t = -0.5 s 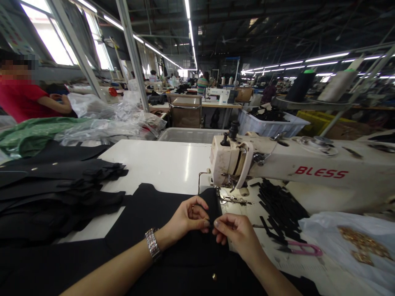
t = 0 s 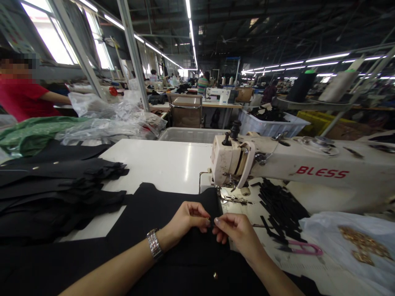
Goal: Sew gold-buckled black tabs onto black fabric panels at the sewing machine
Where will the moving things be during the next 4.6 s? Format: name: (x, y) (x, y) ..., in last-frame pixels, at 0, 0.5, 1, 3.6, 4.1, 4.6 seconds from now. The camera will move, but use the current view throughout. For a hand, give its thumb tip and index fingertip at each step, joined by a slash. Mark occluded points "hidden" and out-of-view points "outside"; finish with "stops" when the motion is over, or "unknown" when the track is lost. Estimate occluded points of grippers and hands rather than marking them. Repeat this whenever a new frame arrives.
black fabric panel: (170, 261) (170, 261) (177, 253) (183, 235) (186, 235) (186, 237)
black tab with gold buckle: (212, 222) (218, 222) (216, 211) (220, 191) stops
left hand: (213, 223)/(207, 219) (215, 228)/(219, 228) (216, 211)/(215, 216) (216, 193)/(217, 197) stops
right hand: (214, 218)/(214, 228) (216, 217)/(219, 229) (230, 271)/(225, 246) unknown

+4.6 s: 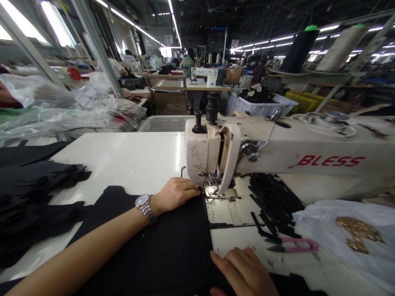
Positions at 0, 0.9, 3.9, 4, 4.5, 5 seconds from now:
black fabric panel: (153, 263) (151, 266) (128, 282) outside outside (138, 293)
left hand: (198, 192)/(199, 194) (198, 193)/(199, 195) outside (186, 277)/(202, 261) (190, 234)/(201, 208) (190, 233)/(205, 217)
right hand: (219, 283)/(211, 255) (218, 275)/(210, 256) outside/(159, 279) outside/(161, 289) outside (236, 247)/(230, 244)

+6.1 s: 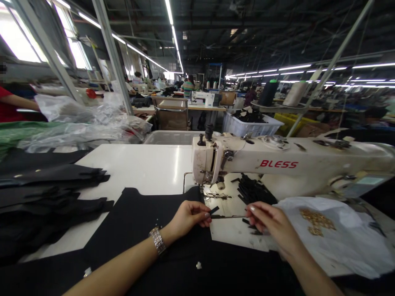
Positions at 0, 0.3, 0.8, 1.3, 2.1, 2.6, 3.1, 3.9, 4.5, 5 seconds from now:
small gold buckle: hidden hidden hidden (303, 215) (217, 215) (208, 210) (209, 213) (205, 212) (207, 214) (211, 214)
left hand: (213, 214)/(211, 214) (215, 217)/(212, 217) (214, 217)/(211, 217) (213, 217)/(211, 217) (211, 213)/(208, 217) (210, 208)/(205, 212) (209, 216)/(209, 217) (206, 212)/(198, 210) (205, 212)/(193, 202) (207, 219)/(210, 216)
right hand: (250, 207)/(246, 211) (315, 224)/(310, 223) (304, 215)/(302, 219) (305, 217)/(304, 221) (217, 212)/(219, 211) (208, 209)/(211, 208) (209, 212)/(211, 212) (205, 215)/(206, 215) (207, 213)/(207, 216) (212, 210)/(215, 220)

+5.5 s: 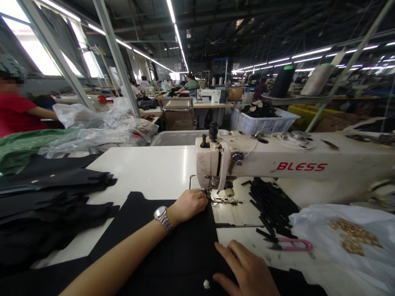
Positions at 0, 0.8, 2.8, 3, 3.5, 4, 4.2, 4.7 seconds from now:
black fabric panel: (164, 263) (170, 250) (170, 247) (169, 249) (170, 244) (172, 242) (172, 243) (173, 245)
left hand: (209, 203)/(205, 206) (204, 204)/(207, 204) (204, 197)/(203, 198) stops
right hand: (218, 272)/(215, 246) (220, 266)/(216, 244) (219, 262)/(216, 244) (220, 261)/(216, 244) (218, 251)/(213, 240) stops

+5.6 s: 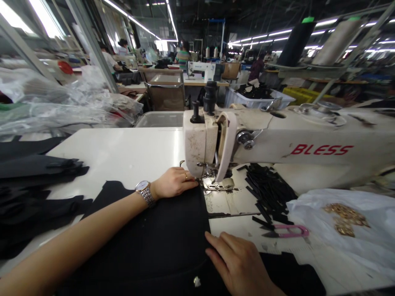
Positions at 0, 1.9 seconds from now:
black fabric panel: (151, 255) (133, 124)
right hand: (211, 246)/(204, 235) (102, 156)/(114, 135)

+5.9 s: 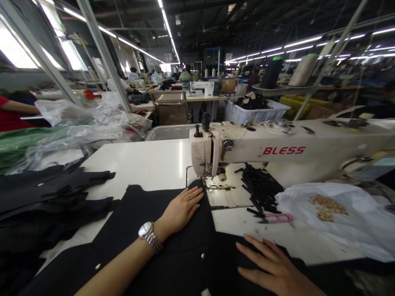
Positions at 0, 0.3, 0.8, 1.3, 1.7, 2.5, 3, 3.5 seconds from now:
black fabric panel: (159, 251) (160, 254) (154, 263) stops
short black fabric tab: hidden (254, 200) (220, 206) (216, 209) (215, 214) (215, 216) stops
small gold buckle: hidden hidden hidden hidden hidden hidden (314, 206) (290, 211)
left hand: (198, 205)/(206, 195) (204, 201)/(209, 199) (212, 214)/(218, 204) (211, 211)/(213, 211) (212, 217)/(212, 214) (213, 219)/(212, 216) (212, 220)/(211, 216) (211, 221)/(210, 220)

